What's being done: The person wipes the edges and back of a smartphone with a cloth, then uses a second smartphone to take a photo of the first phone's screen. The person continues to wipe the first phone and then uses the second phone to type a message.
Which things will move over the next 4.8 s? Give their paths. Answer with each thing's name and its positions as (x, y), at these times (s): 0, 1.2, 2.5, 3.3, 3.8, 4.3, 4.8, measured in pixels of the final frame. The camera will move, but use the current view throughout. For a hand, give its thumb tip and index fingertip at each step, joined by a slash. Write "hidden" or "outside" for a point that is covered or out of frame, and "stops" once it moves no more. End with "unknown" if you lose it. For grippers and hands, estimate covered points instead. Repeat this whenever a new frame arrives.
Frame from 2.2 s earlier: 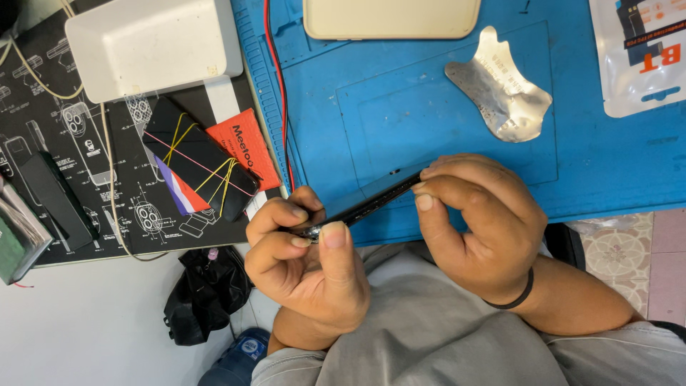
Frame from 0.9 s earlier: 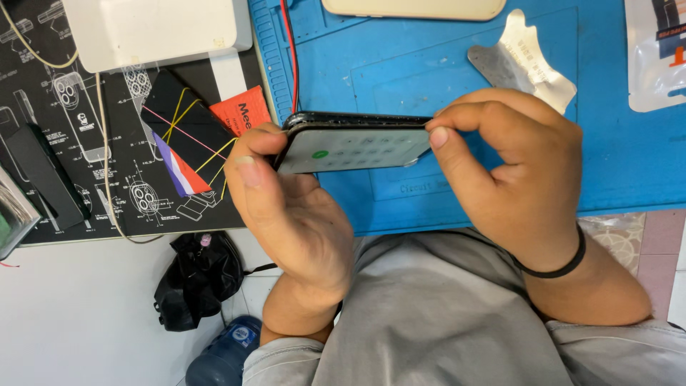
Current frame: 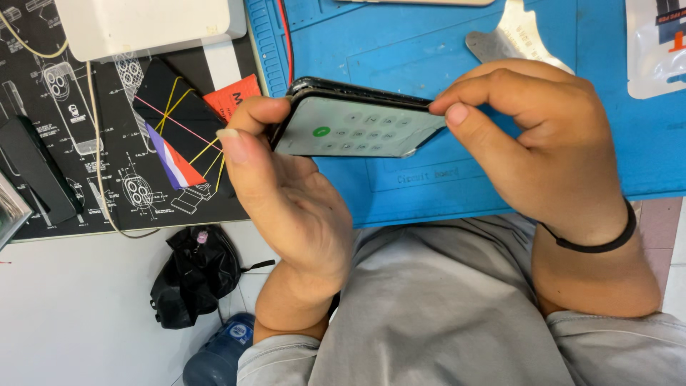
cracked black iPhone with lit dial pad: (359, 122) (359, 117) (364, 134) (383, 134) (423, 134) (429, 131) (435, 143)
left hand: (228, 147)/(288, 117) (258, 70)/(297, 64) (250, 144)/(262, 91) (308, 166)/(298, 110) (328, 148)/(393, 146) (330, 145)/(419, 145) (327, 152)/(430, 151)
right hand: (451, 110)/(444, 107) (437, 102)/(431, 90) (478, 124)/(473, 70) (486, 120)/(485, 48) (498, 77)/(501, 30) (553, 89)/(508, 52) (561, 99)/(519, 69)

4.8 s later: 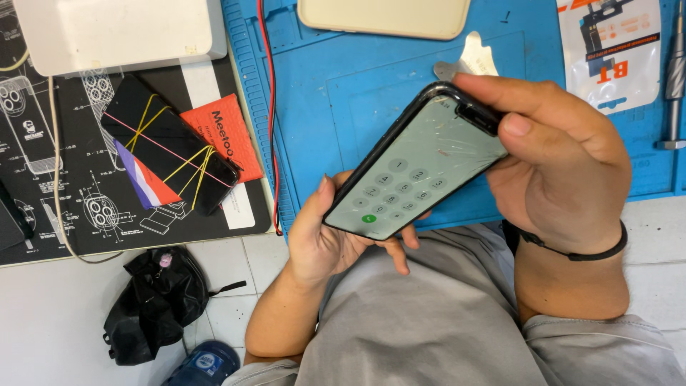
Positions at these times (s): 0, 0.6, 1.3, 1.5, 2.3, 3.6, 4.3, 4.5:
cracked black iPhone with lit dial pad: (416, 163) (419, 153) (206, 217) (204, 219) (371, 137) (358, 172) (322, 169) (309, 177)
dark Android smartphone in dark case: (11, 214) (11, 214) (11, 214) (11, 214) (11, 214) outside (547, 93) (561, 127)
left hand: (315, 172)/(410, 171) (328, 175)/(410, 162) (167, 262)/(246, 204) (164, 261)/(241, 199) (381, 175)/(380, 160) (324, 167)/(372, 157) (283, 190)/(344, 150) (270, 207)/(325, 160)
right hand: (520, 124)/(484, 99) (576, 106)/(479, 79) (309, 156)/(301, 139) (298, 185)/(334, 183) (72, 281)/(88, 236) (51, 244)/outside (552, 190)/(638, 89) (551, 204)/(643, 97)

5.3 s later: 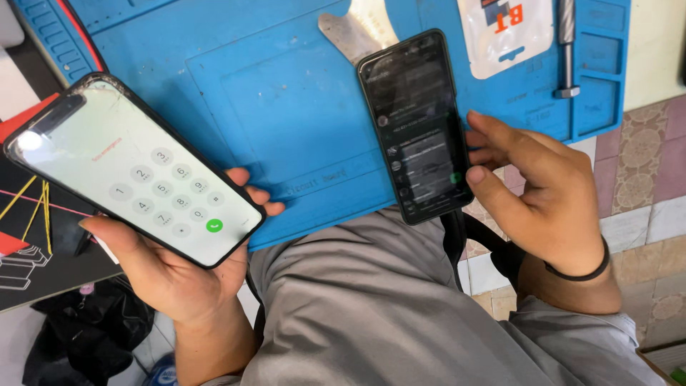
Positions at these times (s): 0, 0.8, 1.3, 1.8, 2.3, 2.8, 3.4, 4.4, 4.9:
cracked black iPhone with lit dial pad: (137, 172) (140, 180) (144, 181) (141, 183) (144, 181) (143, 181) (146, 183) (162, 195) (166, 197)
left hand: (88, 233)/(179, 162) (83, 245)/(184, 181) (80, 243)/(180, 181) (74, 245)/(178, 185) (102, 252)/(164, 183) (91, 250)/(169, 184) (77, 256)/(183, 194) (102, 245)/(203, 174) (99, 247)/(199, 175)
right hand: (470, 167)/(475, 111) (456, 180)/(453, 149) (462, 183)/(459, 145) (446, 188)/(450, 147) (440, 200)/(443, 158) (444, 207)/(445, 163) (432, 200)/(444, 138) (455, 215)/(467, 154) (468, 195)/(476, 151)

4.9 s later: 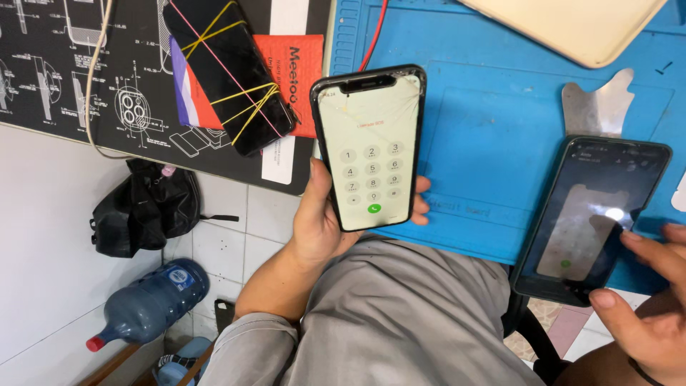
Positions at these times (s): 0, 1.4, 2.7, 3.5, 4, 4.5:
cracked black iPhone with lit dial pad: (370, 148) (338, 138) (364, 153) (371, 155) (363, 155) (365, 154)
left hand: (307, 160)/(399, 143) (278, 168)/(370, 147) (305, 168)/(393, 148) (311, 165)/(398, 148) (306, 166)/(395, 149) (305, 165)/(397, 149)
right hand: (596, 289)/(635, 255) (597, 286)/(650, 253) (609, 284)/(652, 261) (611, 279)/(653, 257) stops

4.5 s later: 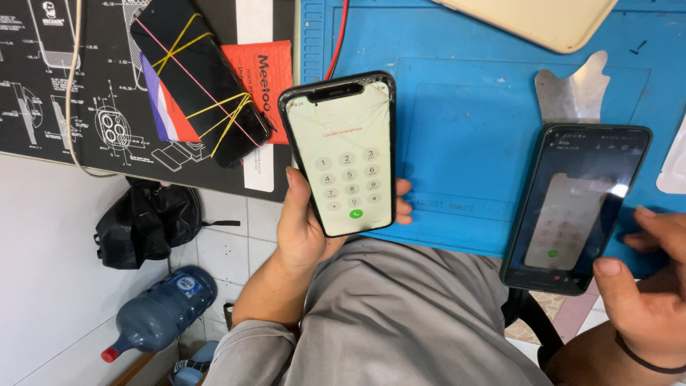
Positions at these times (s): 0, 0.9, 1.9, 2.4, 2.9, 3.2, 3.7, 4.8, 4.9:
cracked black iPhone with lit dial pad: (343, 154) (321, 146) (319, 142) (319, 141) (342, 162) (343, 161) (345, 162) (334, 154) (333, 154)
left hand: (282, 170)/(376, 146) (269, 173)/(352, 144) (268, 169)/(350, 141) (265, 170)/(351, 143) (283, 178)/(375, 156) (282, 176)/(371, 149) (286, 175)/(373, 151) (276, 173)/(371, 151) (276, 174)/(370, 149)
right hand: (600, 259)/(642, 235) (585, 252)/(642, 224) (584, 256)/(639, 222) (582, 254)/(631, 223) (596, 264)/(635, 236) (599, 264)/(637, 238) (601, 259)/(642, 235) (609, 261)/(646, 231) (606, 259)/(646, 230)

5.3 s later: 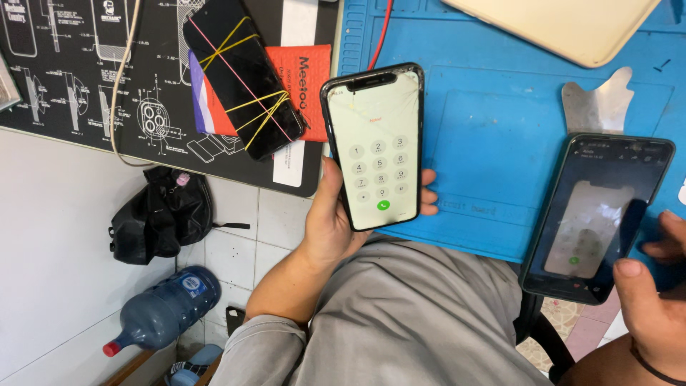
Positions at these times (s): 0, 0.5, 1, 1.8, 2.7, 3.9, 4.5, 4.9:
cracked black iPhone with lit dial pad: (375, 148) (380, 153) (381, 152) (381, 155) (383, 158) (351, 142) (343, 143) (338, 144)
left hand: (322, 157)/(408, 144) (327, 161)/(408, 145) (326, 161)/(408, 145) (326, 162)/(407, 147) (329, 165)/(405, 144) (301, 165)/(379, 144) (290, 167)/(371, 148) (282, 171)/(369, 148)
right hand: (624, 271)/(665, 246) (623, 269)/(665, 246) (622, 269)/(663, 246) (620, 267)/(661, 244) (619, 271)/(659, 247) (596, 263)/(649, 234) (575, 243)/(613, 218) (578, 247)/(623, 217)

